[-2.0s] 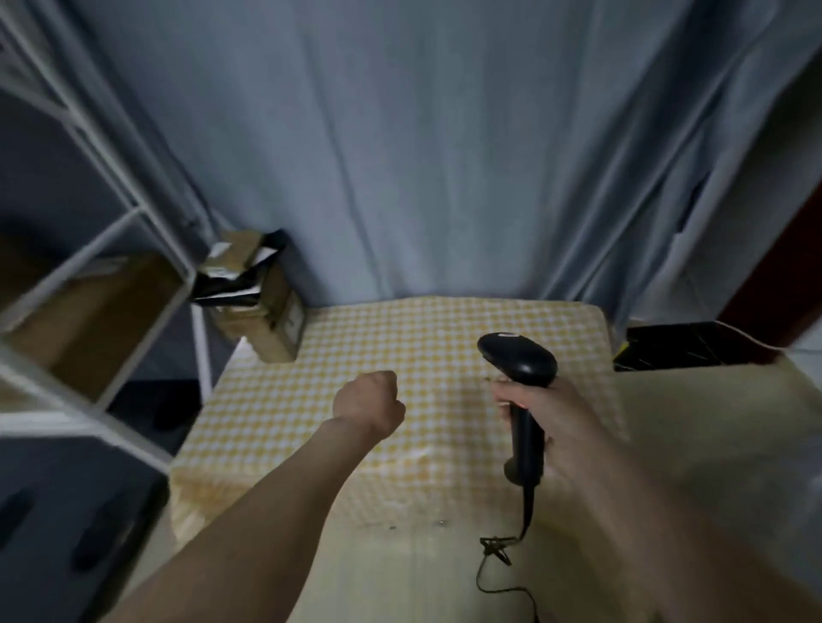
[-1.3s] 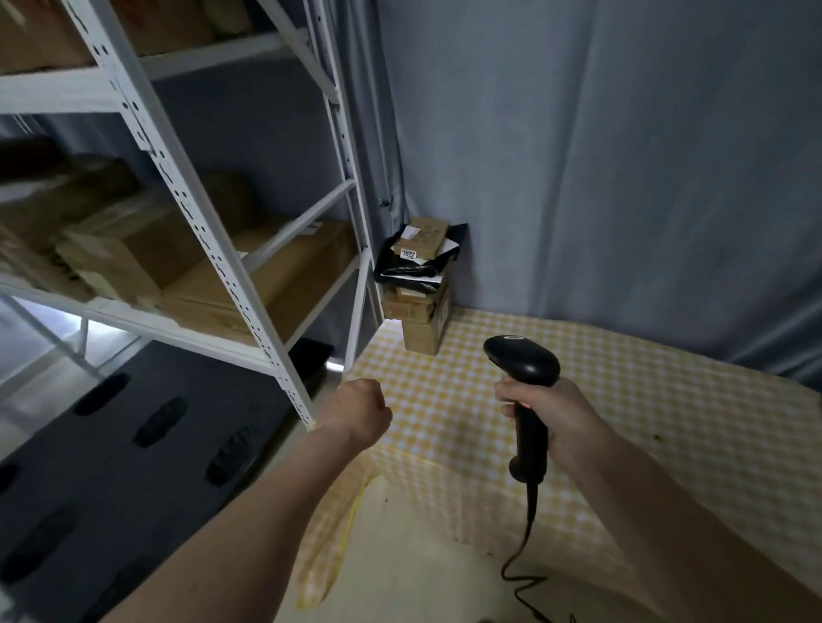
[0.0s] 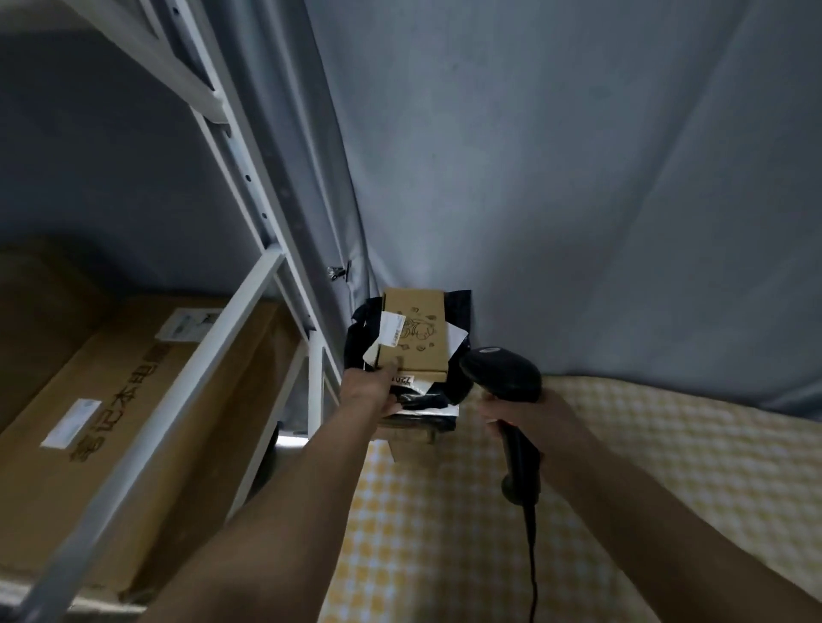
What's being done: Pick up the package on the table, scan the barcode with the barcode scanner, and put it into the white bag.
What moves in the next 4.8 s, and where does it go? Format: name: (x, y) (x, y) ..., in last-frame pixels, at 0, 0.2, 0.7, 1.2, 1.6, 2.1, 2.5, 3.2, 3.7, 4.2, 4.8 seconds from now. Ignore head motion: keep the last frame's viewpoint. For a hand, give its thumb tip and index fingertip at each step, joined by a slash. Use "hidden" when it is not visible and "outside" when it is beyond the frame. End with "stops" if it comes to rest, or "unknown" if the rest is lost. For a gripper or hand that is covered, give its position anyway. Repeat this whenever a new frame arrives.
black barcode scanner: (512, 405) (485, 394) (463, 367) (463, 380) (467, 346) (517, 324) (555, 330) (568, 372) (561, 367) (613, 403) outside
flat brown cardboard box: (414, 334) (417, 332) (416, 332) (418, 328) (429, 321) (459, 318) (466, 309) (445, 262) (452, 257) (506, 306) outside
left hand: (402, 362)/(388, 378) (396, 356)/(390, 374) (401, 352)/(388, 376) (400, 367)/(394, 372) (380, 358)/(372, 346) (410, 358)/(412, 321) (420, 322)/(437, 327) (397, 301)/(400, 269) (401, 299)/(402, 267) (483, 320)/(478, 303) outside
right hand: (477, 415)/(483, 416) (451, 397)/(456, 394) (433, 369)/(441, 364) (431, 381)/(437, 376) (434, 344)/(439, 340) (481, 310)/(492, 301) (519, 326)/(519, 314) (525, 365)/(522, 374) (519, 359)/(516, 360) (567, 393)/(580, 390) outside

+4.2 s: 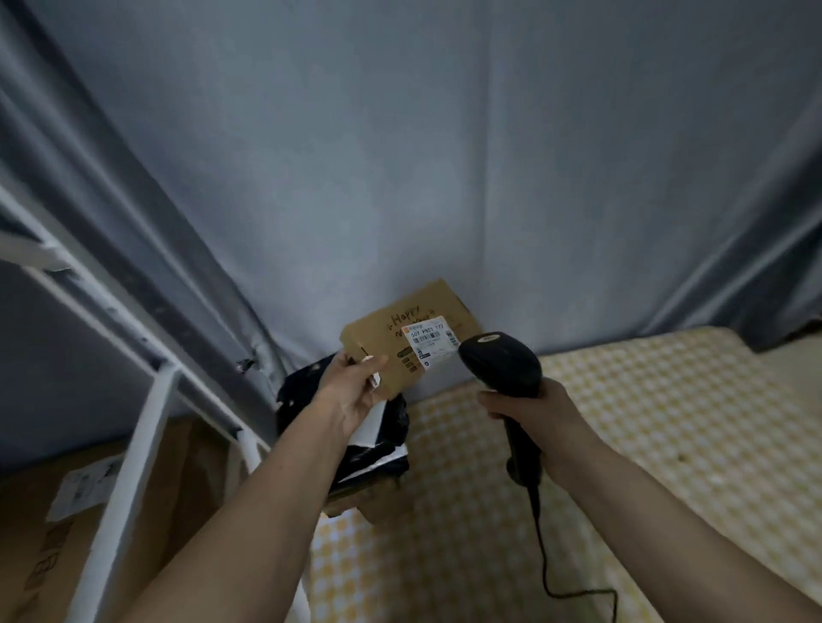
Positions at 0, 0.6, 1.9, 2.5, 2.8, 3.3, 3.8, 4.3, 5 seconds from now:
black barcode scanner: (511, 393) outside hidden hidden hidden outside outside outside outside
flat brown cardboard box: (411, 338) (702, 419) outside outside outside outside outside hidden hidden
left hand: (391, 362)/(383, 347) (696, 460)/(682, 408) outside outside outside outside outside outside outside
right hand: (475, 400)/(484, 393) outside unknown

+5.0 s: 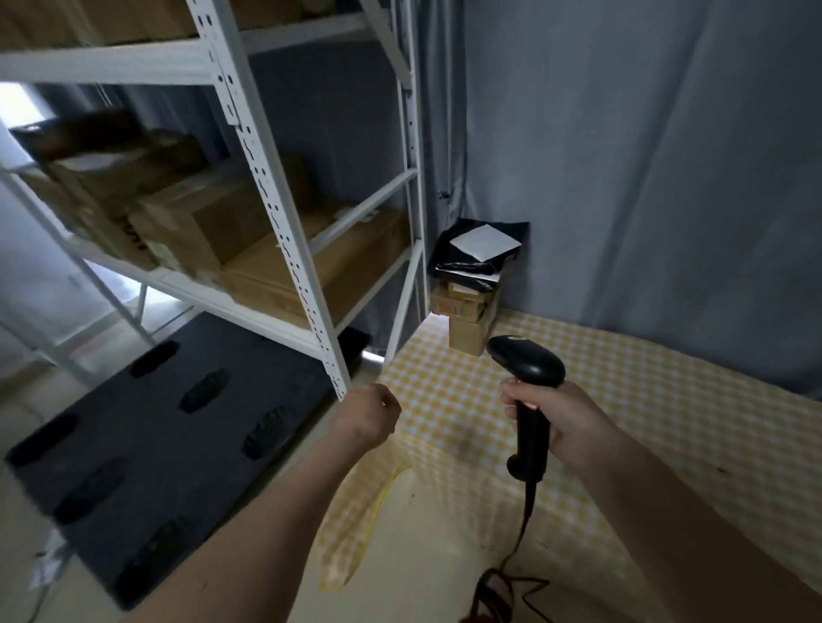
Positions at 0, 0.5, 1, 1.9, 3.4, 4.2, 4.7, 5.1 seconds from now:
black barcode scanner: (530, 392) (549, 283) (547, 264) (523, 250) (528, 220) (547, 231) (613, 306) (789, 606)
small white envelope: (485, 243) (485, 243) (485, 243) (487, 235) (526, 200) (548, 211) (603, 254) (751, 440)
left hand: (391, 403)/(400, 409) (451, 296)/(453, 294) (468, 258)/(470, 247) (473, 239)/(488, 234) (505, 223)/(512, 208) (523, 233)/(533, 225) (567, 273)/(581, 268) (698, 431)/(713, 431)
right hand: (498, 389)/(502, 387) (525, 286)/(526, 284) (524, 263)/(525, 270) (504, 247)/(509, 250) (511, 214)/(515, 215) (529, 222)/(535, 224) (588, 287)/(603, 297) (754, 538)/(781, 565)

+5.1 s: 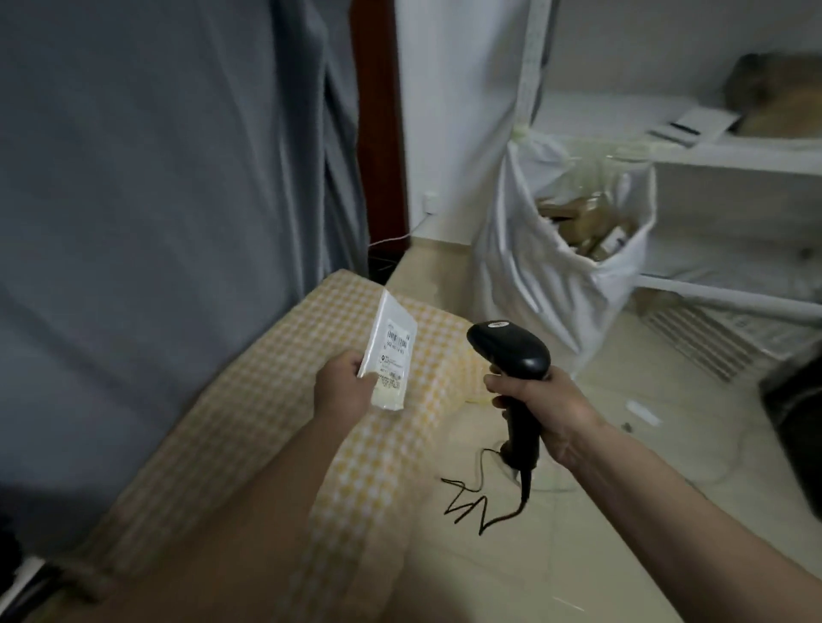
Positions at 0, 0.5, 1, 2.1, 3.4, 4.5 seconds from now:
black barcode scanner: (516, 382) (740, 377) (744, 279) (676, 159) (536, 188) (319, 507)
small white envelope: (390, 349) (586, 336) (634, 237) (623, 129) (588, 144) hidden
left hand: (372, 378)/(372, 368) (543, 362)/(544, 357) (585, 279)/(586, 273) (593, 174)/(597, 166) (467, 239)/(466, 245) outside
right hand: (481, 382)/(487, 374) (700, 375)/(699, 365) (710, 276)/(712, 272) (657, 163)/(663, 158) (527, 197)/(528, 196) (317, 560)/(308, 551)

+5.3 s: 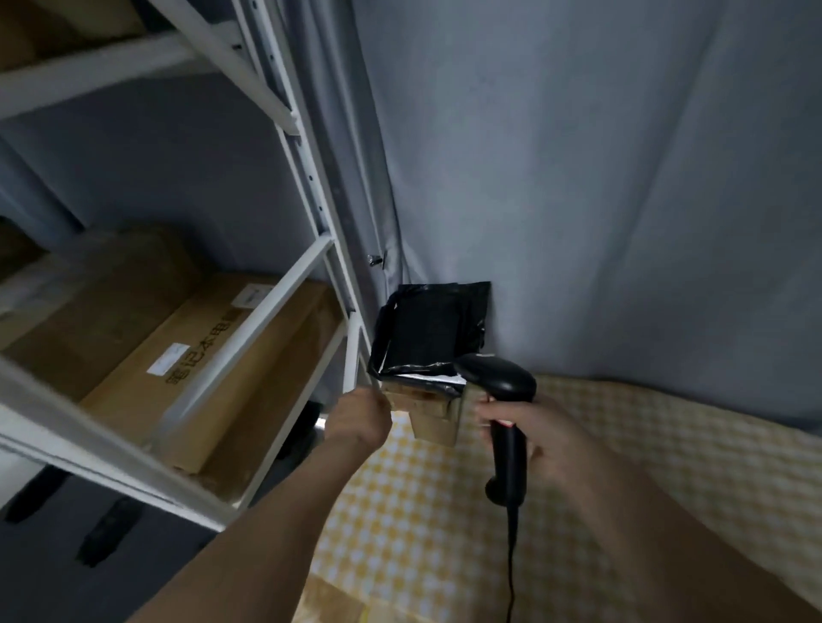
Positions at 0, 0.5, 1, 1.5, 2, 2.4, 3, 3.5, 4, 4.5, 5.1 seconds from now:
black barcode scanner: (505, 411) (520, 380) (503, 370) (492, 351) (474, 323) (473, 315) (481, 315) (478, 301) (465, 319) (565, 429) hidden
black plastic mailer bag: (430, 328) (431, 321) (428, 321) (424, 305) (414, 288) (432, 293) (433, 300) (412, 269) (437, 266) (487, 335) outside
left hand: (380, 405)/(386, 406) (451, 361)/(413, 335) (447, 349)/(399, 315) (420, 309)/(402, 297) (385, 294)/(418, 301) (404, 315)/(425, 319) (411, 256)/(409, 266) (414, 232)/(426, 245) (412, 225)/(429, 239) (508, 285)/(515, 307) outside
right hand: (472, 417)/(474, 409) (492, 381)/(493, 379) (475, 366)/(481, 366) (467, 345)/(473, 346) (451, 317)/(458, 316) (453, 318)/(454, 303) (456, 331)/(458, 308) (452, 290)/(456, 290) (440, 304)/(447, 300) (520, 411)/(538, 399) unknown

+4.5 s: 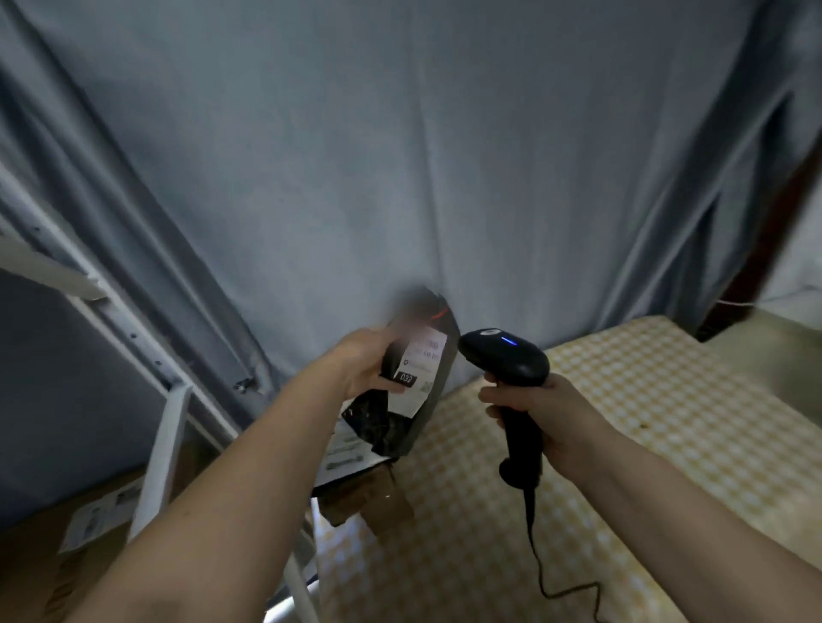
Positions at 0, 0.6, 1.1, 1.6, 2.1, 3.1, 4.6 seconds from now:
black barcode scanner: (514, 390) outside hidden outside outside outside outside
black plastic mailer bag: (405, 375) outside outside outside outside outside hidden
left hand: (403, 324)/(415, 339) outside outside outside outside outside outside
right hand: (480, 400)/(482, 386) outside outside outside outside outside outside

